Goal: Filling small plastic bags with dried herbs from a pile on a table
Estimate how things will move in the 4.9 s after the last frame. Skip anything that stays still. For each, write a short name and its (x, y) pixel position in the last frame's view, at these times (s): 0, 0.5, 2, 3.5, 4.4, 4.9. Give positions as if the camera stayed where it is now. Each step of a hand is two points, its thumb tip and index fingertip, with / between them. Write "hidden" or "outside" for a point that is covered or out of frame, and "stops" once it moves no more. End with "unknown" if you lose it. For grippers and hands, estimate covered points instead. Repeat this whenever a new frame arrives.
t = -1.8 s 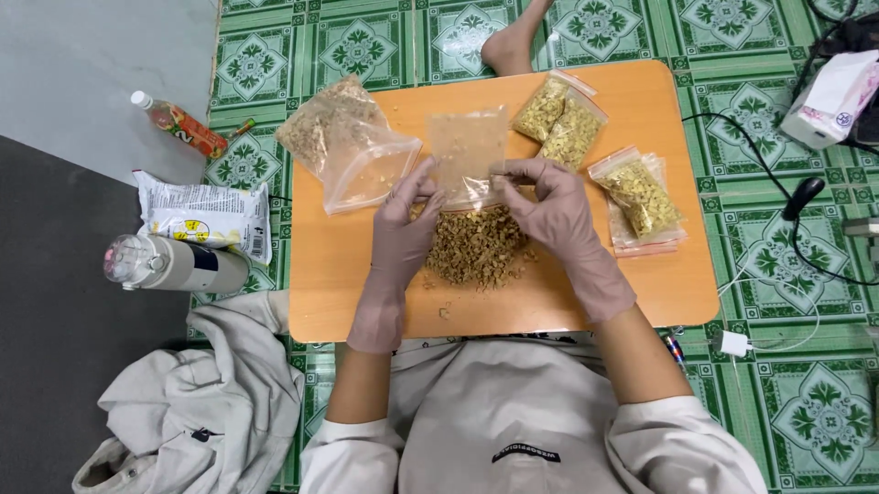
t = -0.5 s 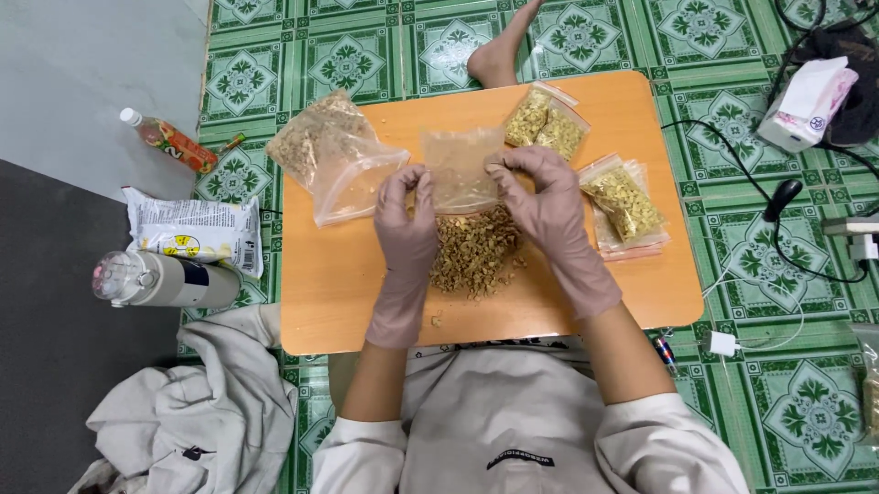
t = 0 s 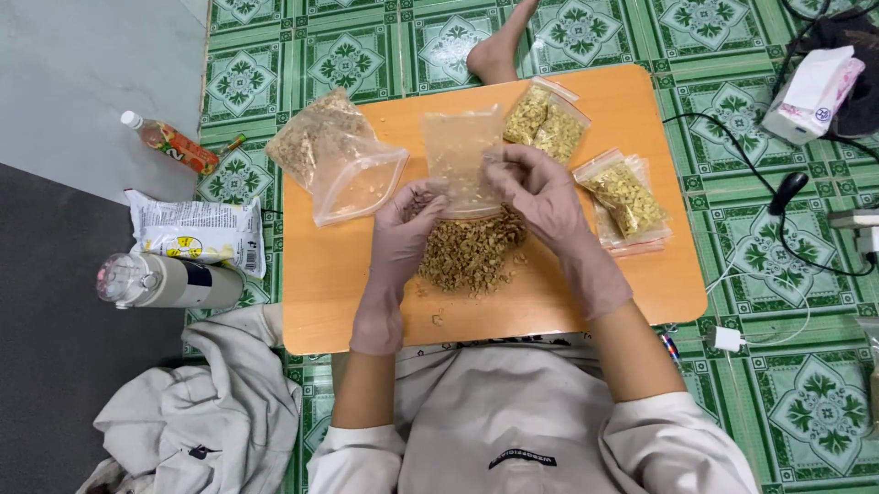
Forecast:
empty clear zip bag: (464, 162) (469, 177) (472, 173) (608, 199) (596, 214) (596, 214)
small zip bag of dried herbs: (622, 193) (622, 193) (622, 193) (681, 176) (617, 194) (617, 194)
pile of dried herbs: (470, 247) (470, 247) (470, 247) (470, 247) (470, 247) (434, 226)
left hand: (453, 201)/(448, 188) (443, 202)/(441, 171) (435, 186)/(440, 162) (594, 227)/(597, 186) (463, 336)/(405, 248) (467, 297)/(426, 214)
right hand: (489, 177)/(486, 160) (470, 207)/(486, 198) (464, 204)/(460, 192) (665, 185)/(678, 157) (479, 330)/(502, 237) (463, 295)/(477, 205)

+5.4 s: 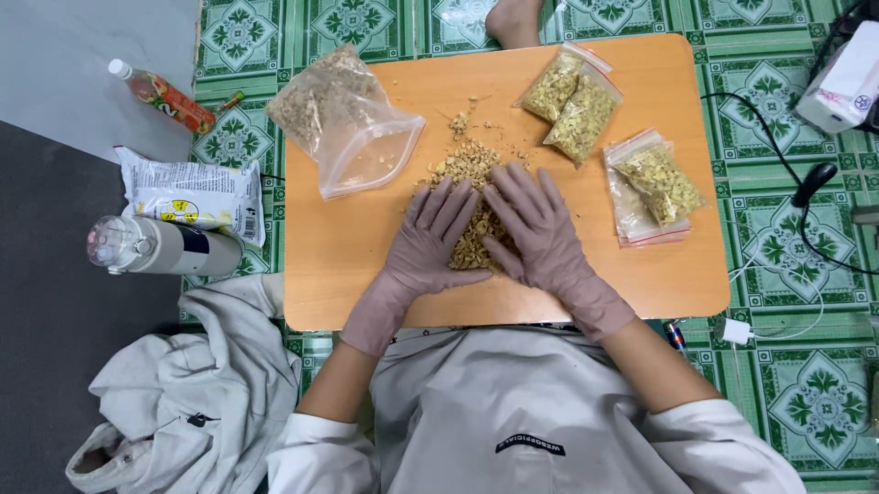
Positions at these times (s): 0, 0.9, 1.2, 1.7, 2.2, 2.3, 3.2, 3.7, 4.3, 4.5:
pile of dried herbs: (474, 207) (480, 201) (481, 203) (483, 204) (483, 202) (482, 199) (479, 208) (482, 209) (492, 205) (492, 205)
left hand: (494, 279)/(478, 194) (494, 273)/(484, 189) (489, 275)/(476, 194) (490, 280)/(487, 211) (495, 263)/(490, 204) (493, 272)/(493, 211) (385, 214)/(426, 188) (376, 199)/(426, 165) (407, 197)/(449, 174) (420, 202)/(463, 180)
right hand: (481, 243)/(484, 185) (475, 238)/(482, 188) (493, 237)/(496, 192) (499, 251)/(497, 212) (493, 235)/(490, 198) (492, 243)/(488, 207) (583, 202)/(542, 177) (548, 208)/(524, 163) (455, 269)/(459, 183) (459, 258)/(452, 191)

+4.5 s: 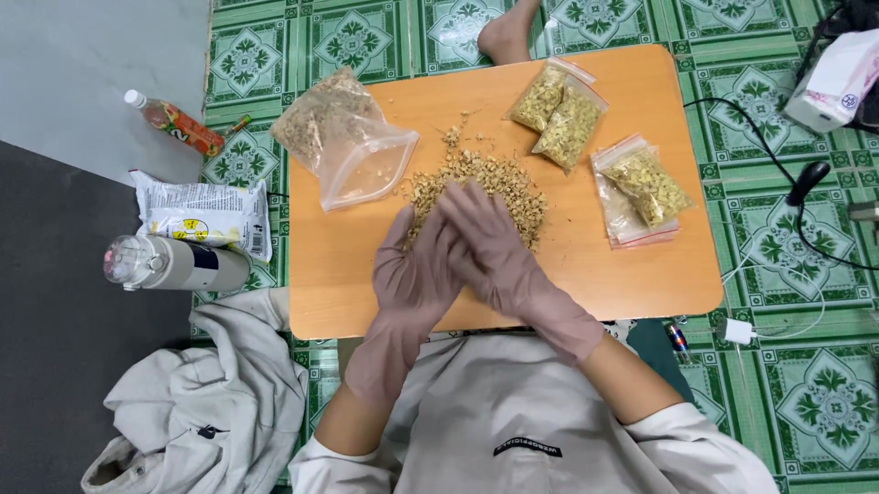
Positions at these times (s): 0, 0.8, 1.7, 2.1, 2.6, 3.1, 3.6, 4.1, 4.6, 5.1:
small zip bag of dried herbs: (643, 184) (643, 184) (658, 167) (612, 230) (555, 280) (555, 279) (549, 279) (544, 277) stops
left hand: (410, 211)/(452, 188) (495, 256)/(462, 201) (488, 257)/(452, 204) (452, 262)/(459, 247) (534, 284)/(534, 273) (545, 292)/(539, 275) (536, 285)/(537, 272) (532, 286)/(532, 272) (556, 306)/(537, 282) (561, 306)/(540, 279)
right hand: (449, 263)/(440, 198) (549, 214)/(520, 161) (645, 198)/(695, 158) (597, 253)/(641, 214) (544, 301)/(557, 246) (545, 303)/(553, 247) (543, 305)/(549, 246) (542, 303)/(547, 247) (556, 286)/(561, 282) (553, 285)/(558, 280)

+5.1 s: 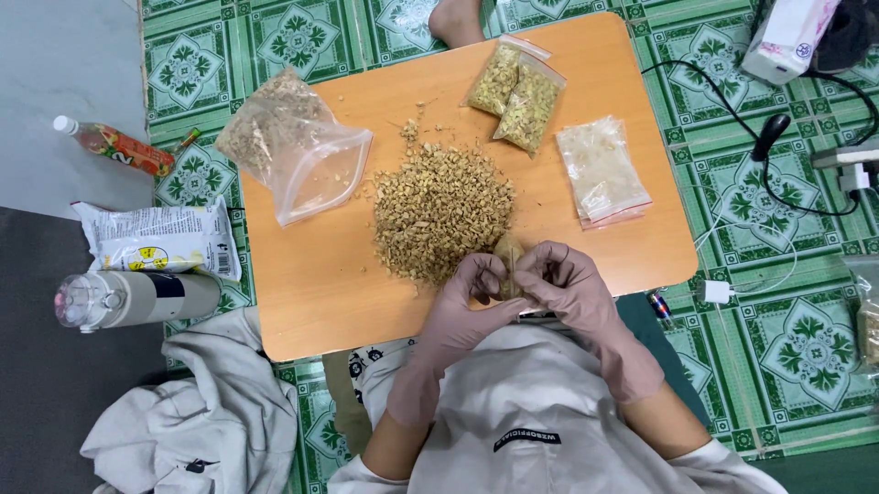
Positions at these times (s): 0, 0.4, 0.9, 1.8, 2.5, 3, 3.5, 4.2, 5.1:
small zip bag of dried herbs: (510, 268) (508, 267) (508, 267) (510, 267) (514, 261) (518, 263) (526, 280) (428, 228) (381, 180)
left hand: (527, 301)/(506, 275) (519, 300)/(507, 280) (517, 289)/(502, 274) (507, 278)/(508, 283) (519, 277)/(508, 297) (505, 295)/(490, 280) (549, 352)/(528, 216) (442, 274)/(422, 210) (399, 184)/(388, 173)
right hand: (521, 277)/(526, 272) (518, 273)/(521, 271) (517, 273)/(521, 270) (522, 271)/(523, 272) (531, 287)/(553, 301) (540, 279)/(559, 279) (553, 276)/(566, 288) (517, 205)/(502, 214) (475, 228)/(475, 179)

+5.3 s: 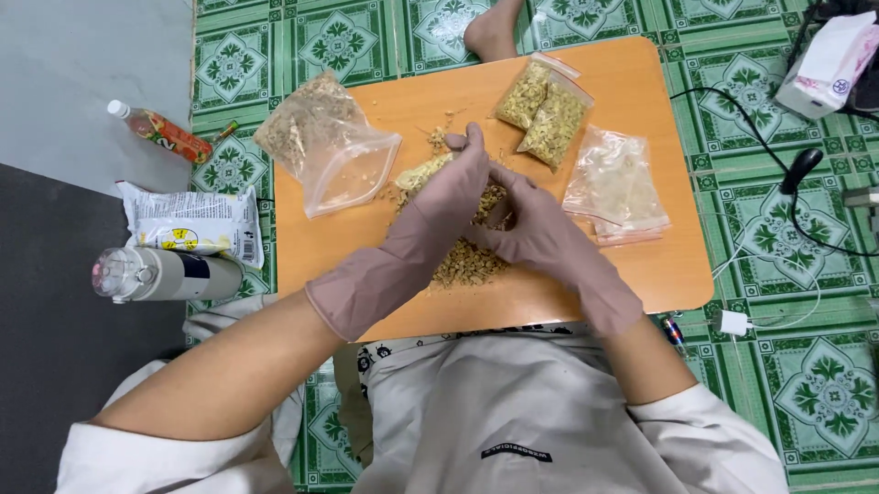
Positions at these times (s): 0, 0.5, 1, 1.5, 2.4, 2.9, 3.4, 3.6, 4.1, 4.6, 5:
small zip bag of dried herbs: (426, 174) (472, 200) (449, 180) (449, 191) (440, 192) (448, 193) (445, 186) (448, 186) (443, 183) (453, 170) (458, 178)
left hand: (448, 195)/(447, 165) (457, 155)/(459, 139) (415, 181)/(404, 158) (418, 185)/(414, 175) (404, 181)/(407, 180) (418, 190)/(419, 184) (418, 175)/(419, 172) (439, 201)/(402, 152) (478, 190)/(437, 157) (475, 182)/(451, 155) (492, 187)/(461, 162)
right hand: (467, 229)/(479, 159) (446, 212)/(464, 191) (434, 204)/(454, 185) (480, 166)/(479, 160) (475, 174)/(468, 158) (480, 183)/(472, 171) (464, 173)/(463, 162) (464, 172)/(467, 161) (503, 199)/(484, 177) (528, 210)/(523, 188) (527, 210)/(527, 189)

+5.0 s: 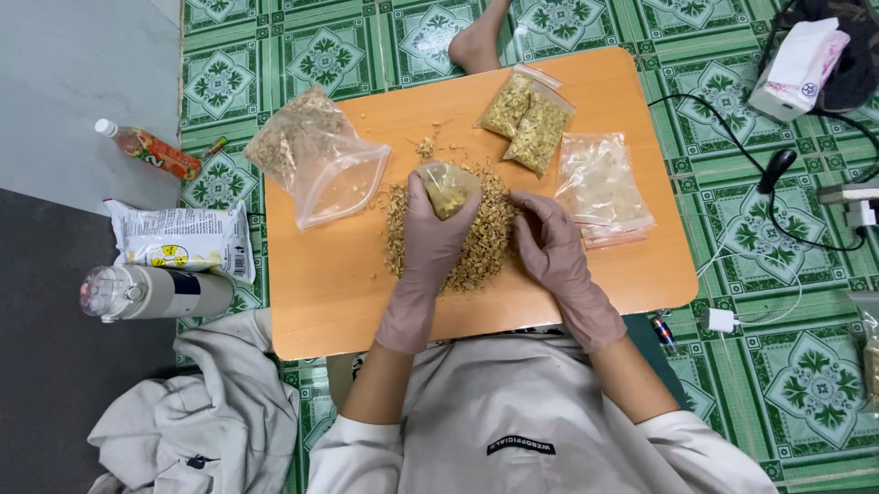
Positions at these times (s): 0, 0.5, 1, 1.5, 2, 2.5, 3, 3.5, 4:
small zip bag of dried herbs: (446, 189) (426, 186) (418, 184) (410, 175) (402, 166) (412, 169) (414, 172) (434, 187) (428, 184)
left hand: (479, 197)/(449, 173) (456, 183)/(434, 158) (443, 180)/(433, 162) (447, 174)/(439, 154) (437, 167)/(425, 144) (442, 172)/(423, 145) (450, 173)/(427, 148) (468, 189)/(437, 155) (454, 185)/(431, 150)
right hand: (515, 218)/(514, 198) (518, 217)/(515, 197) (516, 218)/(512, 199) (516, 220)/(510, 198) (434, 252)/(459, 189) (397, 281)/(418, 207) (443, 260)/(456, 197) (433, 232)/(440, 186) (456, 211)/(460, 188)

